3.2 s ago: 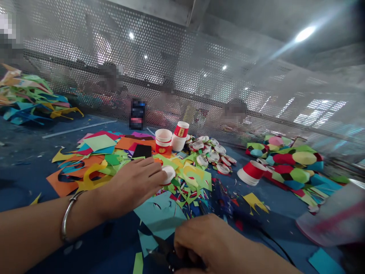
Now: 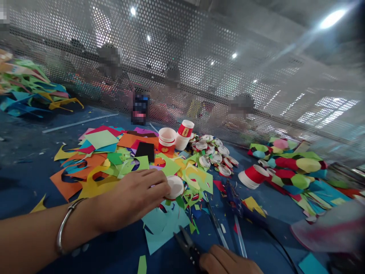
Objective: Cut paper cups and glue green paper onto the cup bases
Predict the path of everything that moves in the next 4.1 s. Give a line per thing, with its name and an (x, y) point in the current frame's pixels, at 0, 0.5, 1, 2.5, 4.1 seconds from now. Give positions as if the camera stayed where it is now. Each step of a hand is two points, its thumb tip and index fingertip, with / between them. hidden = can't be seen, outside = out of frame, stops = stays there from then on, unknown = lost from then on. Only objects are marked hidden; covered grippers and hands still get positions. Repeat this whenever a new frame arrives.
white paper cup base: (174, 187) (178, 222) (173, 229) (172, 229) (176, 228)
clear ballpoint pen: (218, 227) (218, 227) (218, 227) (230, 243) (219, 237)
left hand: (164, 196)/(167, 195) (162, 234)/(171, 238) (159, 219)/(172, 224) (170, 247)/(163, 225) (173, 247)/(184, 209)

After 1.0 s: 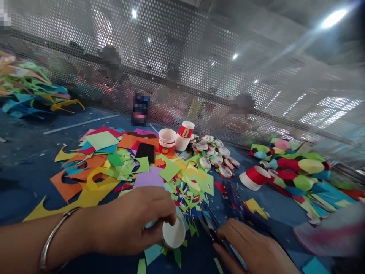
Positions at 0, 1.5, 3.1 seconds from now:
clear ballpoint pen: (220, 231) (229, 250) (205, 240)
left hand: (159, 222)/(172, 227) (170, 251)/(163, 228) (173, 251)/(185, 211)
right hand: (219, 239)/(218, 241) (241, 239)/(223, 236) (206, 236)/(194, 235)

